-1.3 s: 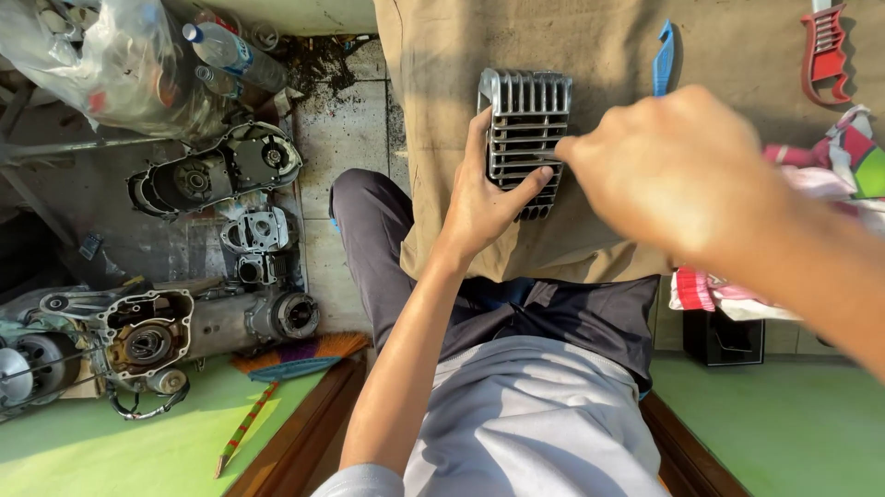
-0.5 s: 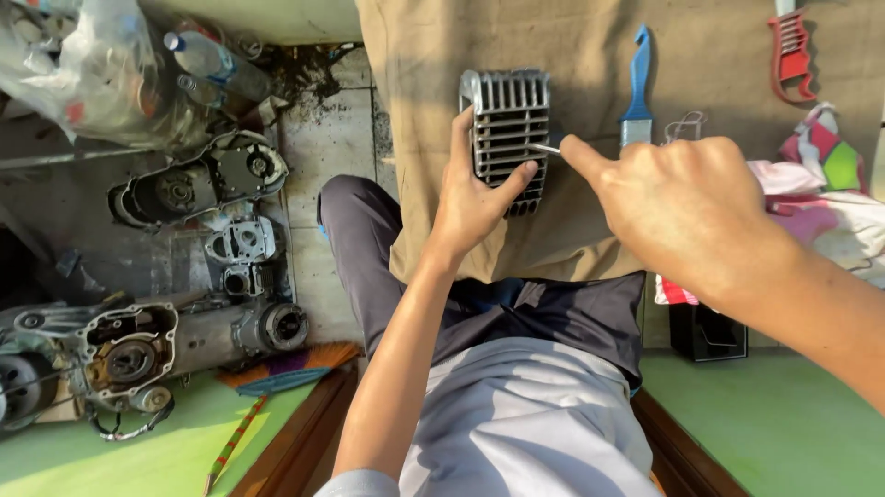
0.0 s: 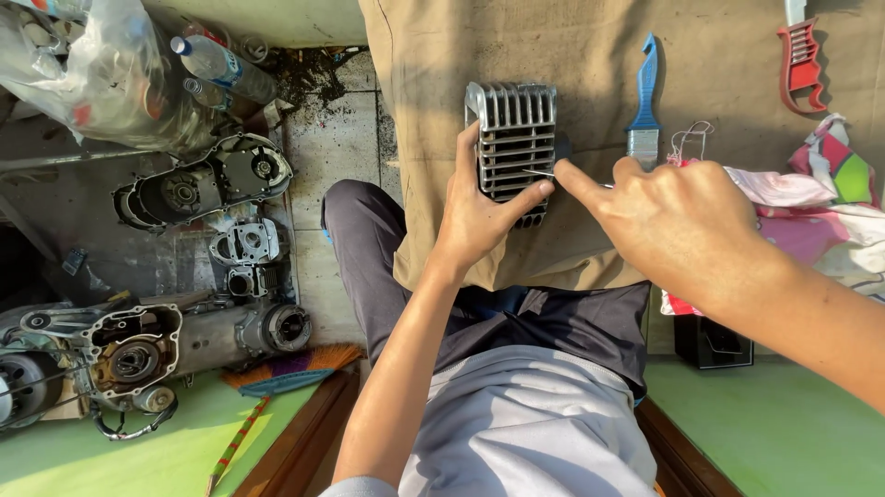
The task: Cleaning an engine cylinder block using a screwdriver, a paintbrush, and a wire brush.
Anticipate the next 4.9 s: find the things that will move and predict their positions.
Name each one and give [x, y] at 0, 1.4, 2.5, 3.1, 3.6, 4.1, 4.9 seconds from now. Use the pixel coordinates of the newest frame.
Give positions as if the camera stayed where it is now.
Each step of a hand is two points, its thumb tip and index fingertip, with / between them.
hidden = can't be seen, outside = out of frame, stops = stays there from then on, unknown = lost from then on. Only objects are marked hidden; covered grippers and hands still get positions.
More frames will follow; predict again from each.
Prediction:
pink-handled knife: [553, 174] [579, 189] [560, 182] [559, 173] [607, 180] [598, 172] [609, 181]
left hand: [547, 192]/[491, 117] [536, 182]/[489, 119] [541, 192]/[488, 133] [535, 187]/[473, 131] [527, 194]/[489, 121] [528, 193]/[484, 104] [534, 197]/[480, 103]
right hand: [630, 189]/[576, 150] [618, 193]/[568, 152] [633, 200]/[575, 158] [633, 195]/[577, 148] [672, 201]/[624, 167] [658, 185]/[613, 156] [647, 173]/[637, 159]

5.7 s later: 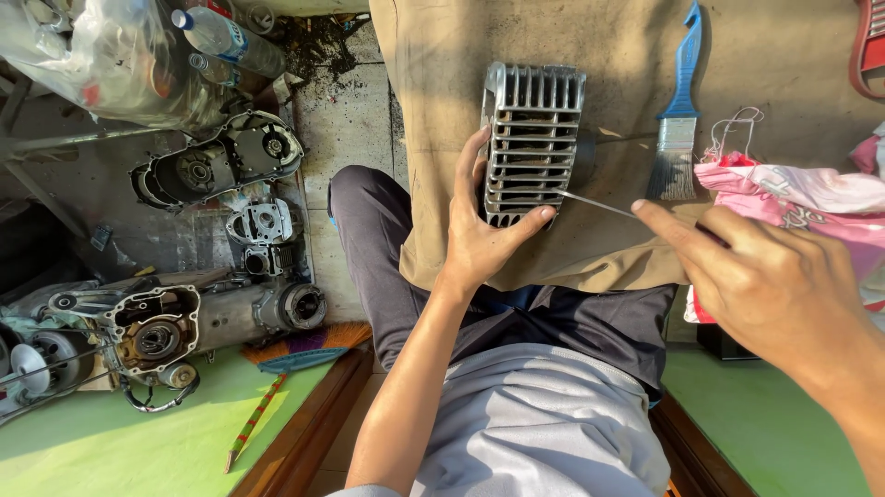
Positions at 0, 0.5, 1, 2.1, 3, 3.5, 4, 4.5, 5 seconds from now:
finned metal engine cylinder block: [532, 142] [538, 149] [536, 148] [537, 153] [526, 155] stops
pink-handled knife: [632, 215] [620, 243] [599, 250] [592, 232] [622, 231] [585, 235] [604, 216] [585, 233] [582, 220]
left hand: [552, 216]/[484, 130] [557, 231]/[492, 136] [553, 230]/[493, 135] [557, 236]/[494, 142] [567, 216]/[485, 154] [560, 216]/[479, 155] [559, 216]/[473, 158] [560, 211]/[474, 152] [565, 220]/[477, 153]
right hand: [708, 243]/[651, 198] [698, 270]/[643, 225] [685, 295]/[624, 223] [666, 250]/[633, 215] [710, 253]/[654, 204] [652, 276]/[607, 211] [700, 232]/[657, 203] [658, 258]/[613, 203] [663, 254]/[631, 218]

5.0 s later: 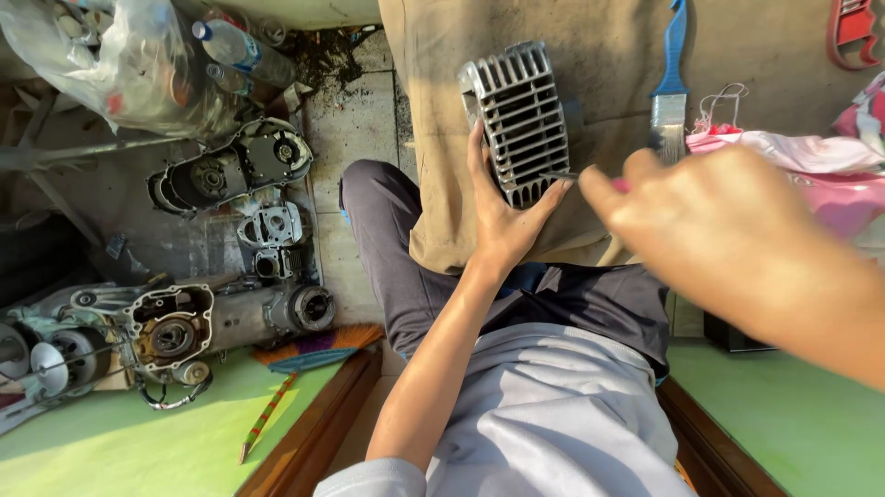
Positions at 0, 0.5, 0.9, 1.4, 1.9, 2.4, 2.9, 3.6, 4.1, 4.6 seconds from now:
pink-handled knife: [579, 178] [598, 169] [591, 174] [590, 147] [595, 150] [601, 153] [569, 162] [567, 150] [582, 136] [582, 115]
right hand: [658, 205]/[626, 173] [670, 183]/[613, 141] [667, 190]/[608, 142] [646, 150]/[641, 134] [637, 138]/[633, 137] [686, 156]/[634, 127] [635, 186]/[595, 133] [638, 160]/[608, 130] [671, 152]/[641, 133] [642, 105]/[620, 103]

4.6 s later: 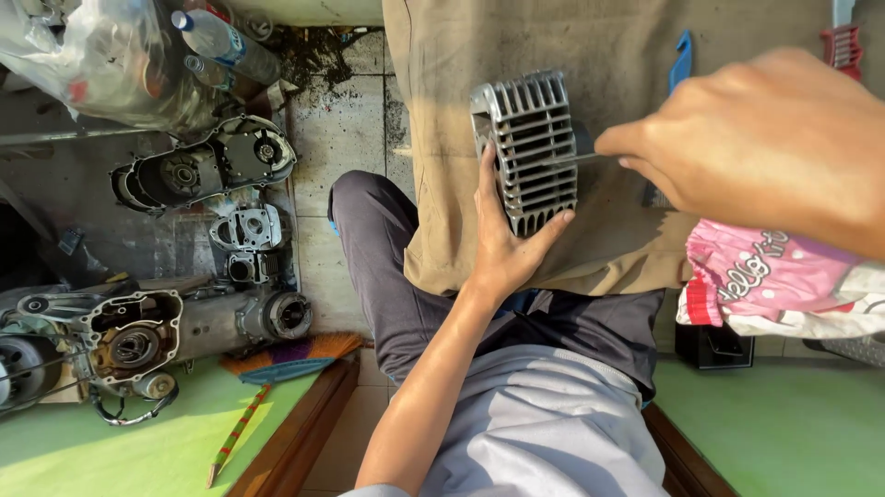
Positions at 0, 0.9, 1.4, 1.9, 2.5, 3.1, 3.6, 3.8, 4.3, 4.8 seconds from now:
pink-handled knife: [595, 156] [666, 184] [656, 232] [672, 236] [653, 219] [664, 236] [631, 220] [717, 138] [651, 151] [723, 129]
left hand: [567, 218]/[488, 153] [553, 224]/[494, 132] [551, 230]/[496, 135] [546, 242]/[490, 153] [550, 243]/[494, 154] [551, 241]/[497, 152] [555, 233]/[494, 143] [549, 222]/[490, 137] [551, 218]/[483, 131] [543, 217]/[482, 132]
right hand: [656, 154]/[633, 148] [714, 196]/[683, 169] [703, 257]/[652, 215] [705, 270]/[671, 223] [656, 250]/[636, 190] [703, 237]/[672, 205] [684, 235]/[635, 192] [757, 158]/[734, 141] [642, 173]/[635, 151] [685, 143]/[705, 145]

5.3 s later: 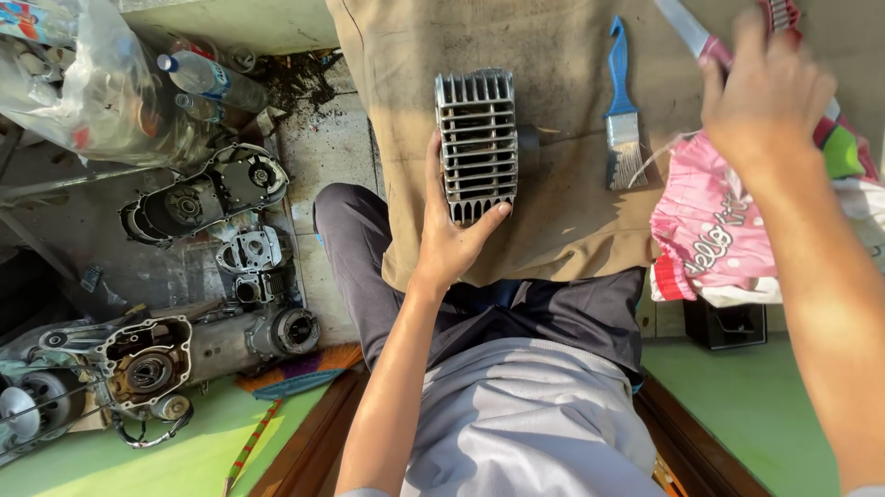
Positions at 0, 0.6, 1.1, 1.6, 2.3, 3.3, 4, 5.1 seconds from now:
finned metal engine cylinder block: [477, 145] [485, 155] [476, 24] [513, 72] [519, 79] [529, 71] [521, 70] [519, 71]
pink-handled knife: [708, 48] [743, 49] stops
blue-handled paintbrush: [621, 104] [690, 77] [757, 132] [723, 153] [735, 189] [599, 132] [576, 132] [599, 151]
left hand: [505, 211]/[438, 137] [493, 155]/[490, 161] [510, 87]/[482, 38] [555, 139]/[521, 90] [557, 155]/[517, 105] [528, 138]/[534, 94] [536, 140]/[532, 117] [517, 138]/[524, 94]
right hand: [712, 63]/[750, 20] [683, 79]/[690, 65] [708, 134]/[724, 122] [696, 144]/[691, 134] [700, 179]/[713, 170] [578, 130]/[573, 119] [551, 152]/[537, 138] [573, 181]/[570, 158]

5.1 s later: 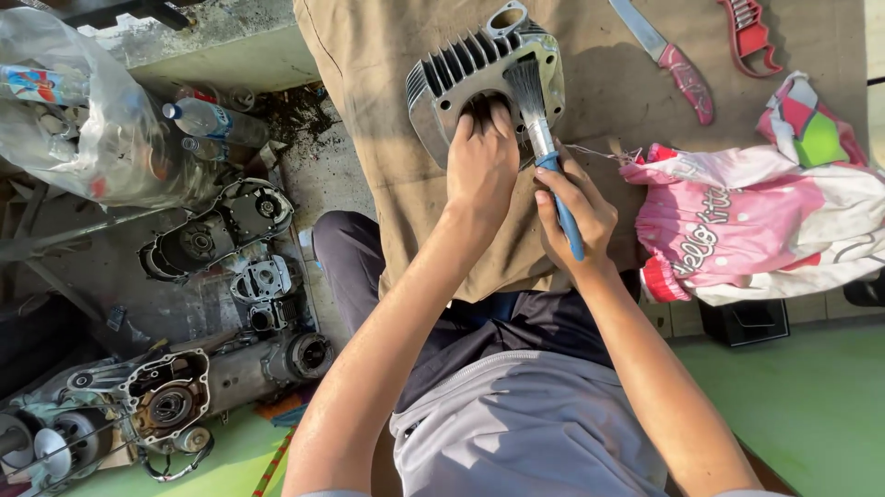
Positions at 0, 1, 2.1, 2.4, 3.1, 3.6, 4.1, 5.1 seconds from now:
finned metal engine cylinder block: [484, 86] [487, 86] [462, 105] [450, 107] [451, 119] [458, 121] [456, 117] [443, 122]
blue-handled paintbrush: [548, 159] [695, 166] [675, 117] [568, 121] [572, 62] [496, 42] [546, 105] [523, 150]
left hand: [490, 149]/[492, 107] [494, 141]/[488, 107] [400, 77]/[459, 119] [398, 102]/[450, 106] [394, 115]/[442, 153] [400, 105]/[457, 136] [402, 100]/[449, 136] [408, 167]/[447, 147]
right hand: [536, 189]/[531, 166] [689, 177]/[679, 157] [674, 112]/[697, 99] [541, 106]/[556, 103] [530, 31]/[510, 53] [486, 24]/[485, 3] [540, 85]/[536, 67] [497, 125]/[495, 112]

